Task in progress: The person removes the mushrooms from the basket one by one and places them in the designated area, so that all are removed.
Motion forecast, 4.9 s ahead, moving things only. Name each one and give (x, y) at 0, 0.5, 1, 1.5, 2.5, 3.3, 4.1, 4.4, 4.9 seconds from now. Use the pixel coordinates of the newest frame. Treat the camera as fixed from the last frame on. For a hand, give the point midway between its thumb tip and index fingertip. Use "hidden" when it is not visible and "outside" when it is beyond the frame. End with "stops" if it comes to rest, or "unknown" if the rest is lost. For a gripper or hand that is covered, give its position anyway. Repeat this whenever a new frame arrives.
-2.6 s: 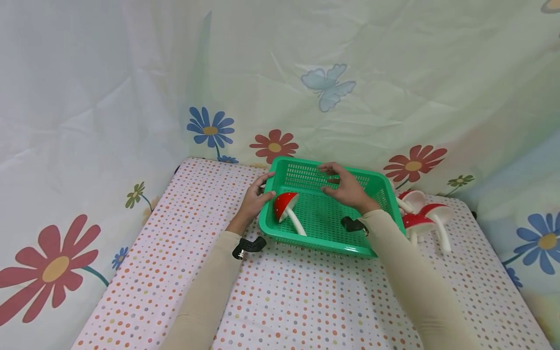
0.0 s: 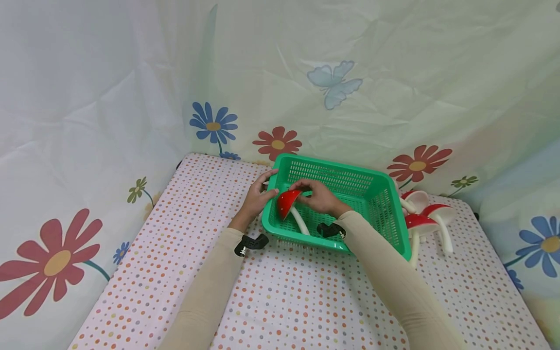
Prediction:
red-capped toy mushroom: (291, 207) (293, 204) (295, 199) (297, 196) (319, 186) (335, 192) (348, 197) (354, 201) (366, 207)
right hand: (304, 195) (306, 191) (309, 185) (311, 182) (333, 170) (350, 176) (364, 181) (370, 185) (381, 191)

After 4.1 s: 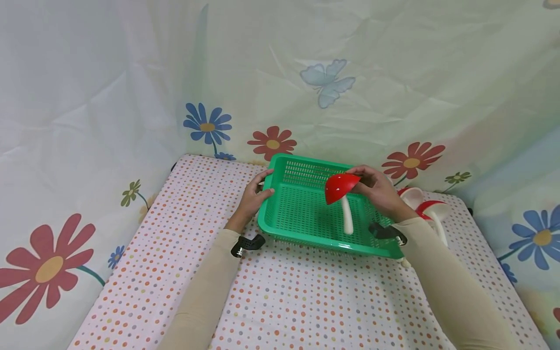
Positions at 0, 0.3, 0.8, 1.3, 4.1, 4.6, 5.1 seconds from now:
red-capped toy mushroom: (343, 195) (349, 199) (361, 205) (372, 206) (449, 244) (438, 253) hidden
right hand: (358, 179) (365, 183) (376, 189) (389, 189) (475, 231) (459, 241) unknown

